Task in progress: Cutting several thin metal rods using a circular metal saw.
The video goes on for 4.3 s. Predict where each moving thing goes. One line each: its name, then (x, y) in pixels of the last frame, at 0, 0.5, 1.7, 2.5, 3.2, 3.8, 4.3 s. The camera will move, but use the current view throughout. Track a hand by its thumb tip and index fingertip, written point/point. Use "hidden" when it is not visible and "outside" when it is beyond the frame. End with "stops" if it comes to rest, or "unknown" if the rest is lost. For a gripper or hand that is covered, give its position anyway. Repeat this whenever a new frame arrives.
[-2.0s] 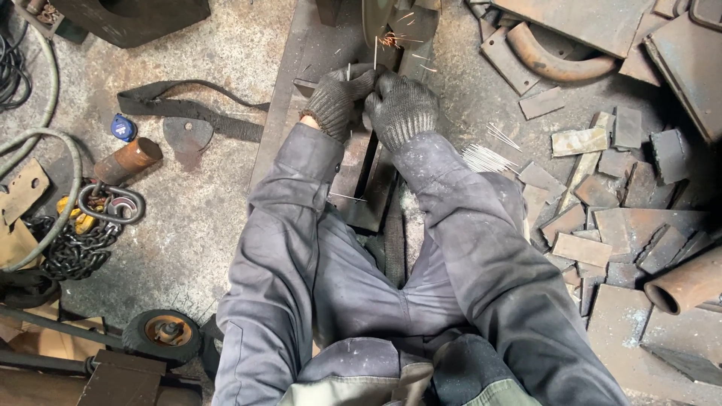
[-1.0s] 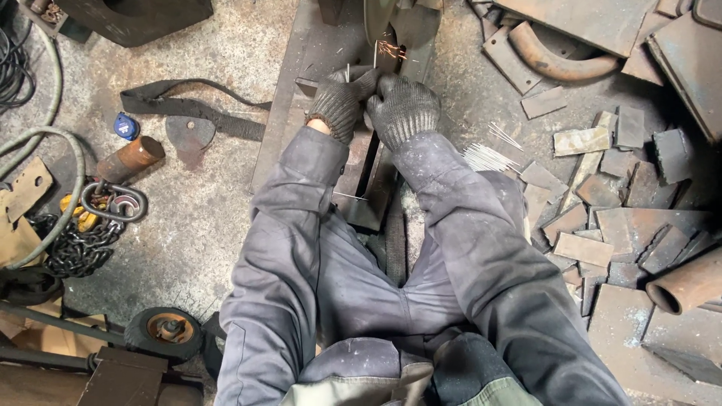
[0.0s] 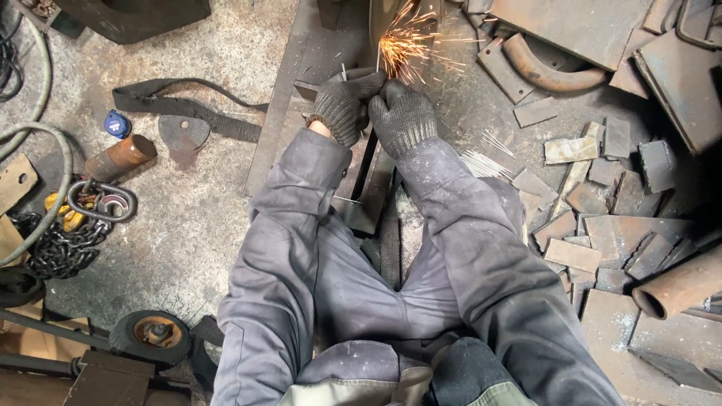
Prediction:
left hand: (378, 76)/(380, 73) (376, 75)/(380, 73) (377, 77)/(377, 75) (377, 77)/(378, 70) (376, 70)/(382, 69) (384, 73)/(383, 68) (313, 70)/(345, 68)
right hand: (377, 101)/(383, 105) (374, 101)/(378, 104) (372, 101)/(376, 102) (374, 100)/(371, 102) (377, 96)/(384, 103) (380, 97)/(384, 101) (472, 102)/(470, 95)

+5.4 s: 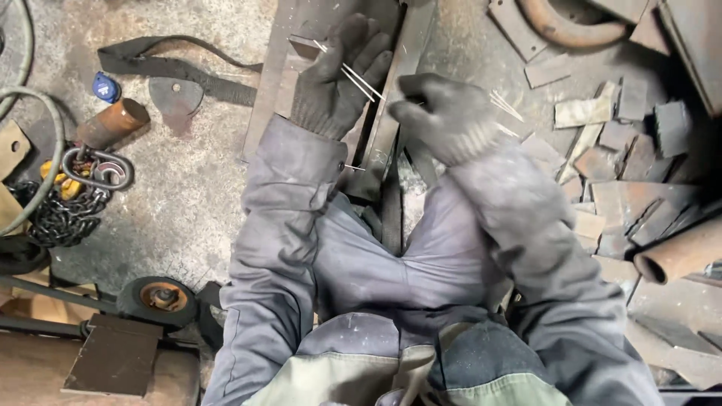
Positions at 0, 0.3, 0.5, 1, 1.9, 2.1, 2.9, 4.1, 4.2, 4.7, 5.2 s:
thin metal rod: (361, 80) (345, 84) (354, 80) (369, 80) (376, 26) (377, 25) (375, 23) (378, 19) (376, 19) stops
thin metal rod: (347, 74) (328, 75) (302, 61) (346, 74) (351, 42) (347, 43) (344, 44) (347, 42) (343, 40) (338, 43) (348, 42)
left hand: (331, 50)/(354, 22) (315, 49)/(336, 26) (292, 41)/(303, 13) (370, 70)/(372, 58) (370, 46)/(379, 52) (375, 49)/(382, 50) (375, 50)/(377, 45) (376, 46)/(382, 42) (376, 47)/(382, 42) (374, 49)/(376, 38) (377, 44)/(381, 45)
right hand: (403, 109)/(403, 89) (375, 109)/(375, 106) (383, 109)/(396, 114) (378, 118)/(371, 112) (372, 79)/(380, 86) (372, 83)/(382, 87) (371, 79)/(380, 80) (367, 75)/(381, 79) (368, 75)/(379, 78) (372, 81)/(376, 77) (374, 71)/(380, 67)

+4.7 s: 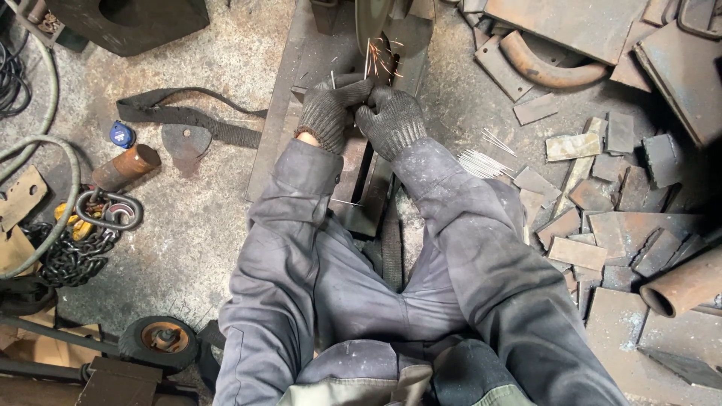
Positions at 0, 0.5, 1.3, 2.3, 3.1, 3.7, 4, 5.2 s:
thin metal rod: (333, 81) (345, 81) (334, 77) (352, 66) (336, 71) (349, 71) (355, 71) (351, 81)
right hand: (363, 115)/(368, 112) (366, 106)/(372, 104) (365, 107)/(368, 108) (363, 99)/(379, 104) (368, 103)/(374, 107) (367, 102)/(379, 103) (369, 101)/(381, 103) (371, 108)/(378, 110)

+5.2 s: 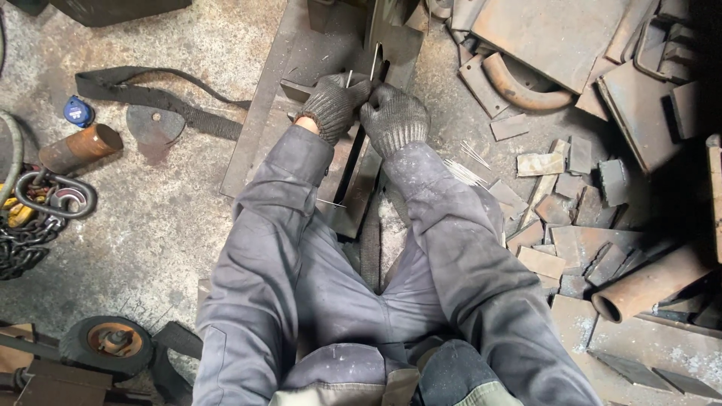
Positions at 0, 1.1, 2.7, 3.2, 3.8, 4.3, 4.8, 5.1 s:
thin metal rod: (373, 64) (375, 62) (371, 63) (366, 89) (372, 88) (374, 64) stops
thin metal rod: (349, 80) (336, 78) (336, 86) (325, 106) (339, 88) (348, 75) (344, 71) (339, 75)
left hand: (368, 87)/(374, 86) (375, 86)/(369, 78) (371, 93)/(368, 82) (359, 105)/(363, 99) (348, 86)/(354, 89) (371, 82)/(371, 86) stops
right hand: (365, 109)/(372, 112) (367, 110)/(368, 114) (363, 114)/(360, 117) (400, 103)/(407, 107) (383, 107)/(387, 108) (368, 106)/(369, 113) stops

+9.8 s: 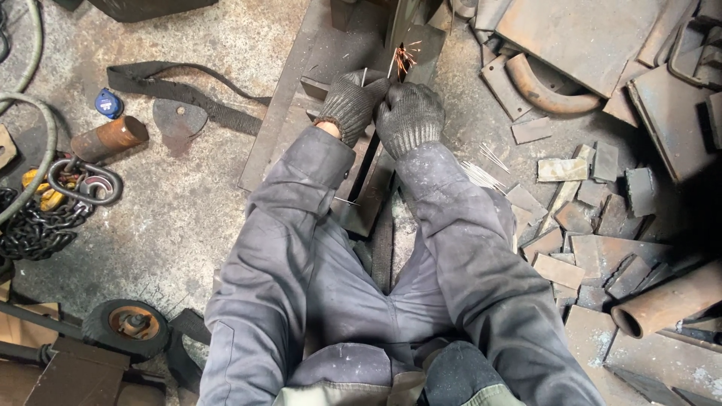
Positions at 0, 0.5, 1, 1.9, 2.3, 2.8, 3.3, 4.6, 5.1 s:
thin metal rod: (364, 79) (357, 75) (357, 81) (358, 78) (359, 79) (361, 79) (358, 79) (313, 101) (343, 75)
left hand: (388, 85)/(392, 84) (387, 86)/(388, 80) (384, 85)/(388, 81) (390, 86)/(390, 80) (389, 84)/(390, 80) (386, 82)/(389, 81) (388, 81)/(391, 77) (307, 89)/(318, 65) (335, 63)/(367, 35)
right hand: (383, 103)/(390, 105) (385, 106)/(381, 107) (381, 104)/(386, 112) (388, 106)/(389, 111) (387, 106)/(385, 110) (384, 103)/(390, 108) (387, 101)/(386, 102) (499, 157)/(508, 157) (528, 95)/(539, 69)

